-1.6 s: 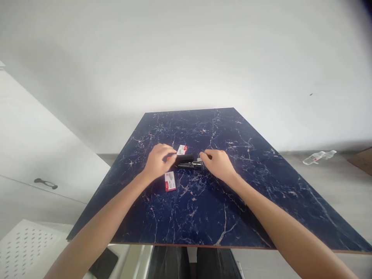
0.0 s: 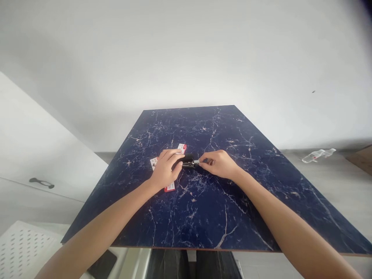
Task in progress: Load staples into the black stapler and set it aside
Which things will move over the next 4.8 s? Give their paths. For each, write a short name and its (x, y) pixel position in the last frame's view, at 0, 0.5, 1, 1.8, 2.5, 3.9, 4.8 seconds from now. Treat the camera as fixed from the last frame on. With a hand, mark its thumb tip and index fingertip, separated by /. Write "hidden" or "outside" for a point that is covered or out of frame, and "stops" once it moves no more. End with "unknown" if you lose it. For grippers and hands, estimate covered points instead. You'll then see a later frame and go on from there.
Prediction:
black stapler: (187, 161) (187, 161) (187, 161) (187, 161) (181, 160) (193, 154) (194, 155)
open red and white staple box: (154, 164) (154, 164) (154, 164) (154, 164) hidden (183, 175) (183, 158)
red and white staple box: (182, 148) (182, 148) (182, 148) (182, 148) (182, 148) (182, 148) (190, 141)
left hand: (181, 162)/(185, 157) (181, 163)/(186, 154) (182, 162)/(185, 154) (182, 163)/(186, 154) (172, 167)/(170, 163) (188, 157)/(194, 150) (185, 146)/(189, 141)
right hand: (201, 163)/(200, 163) (201, 164)/(199, 164) (201, 164)/(199, 164) (201, 163)/(200, 165) (190, 179)/(195, 179) (191, 165)/(193, 144) (191, 164)/(191, 146)

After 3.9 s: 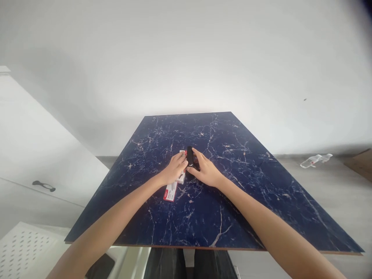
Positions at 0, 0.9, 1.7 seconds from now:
black stapler: (191, 158) (192, 158) (204, 152)
open red and white staple box: (181, 177) (182, 162) (181, 160)
red and white staple box: (183, 153) (188, 146) (182, 149)
left hand: (186, 161)/(192, 154) (184, 151)/(188, 145) (182, 150)/(185, 148)
right hand: (189, 168)/(191, 148) (189, 168)/(189, 151) (203, 157)/(206, 147)

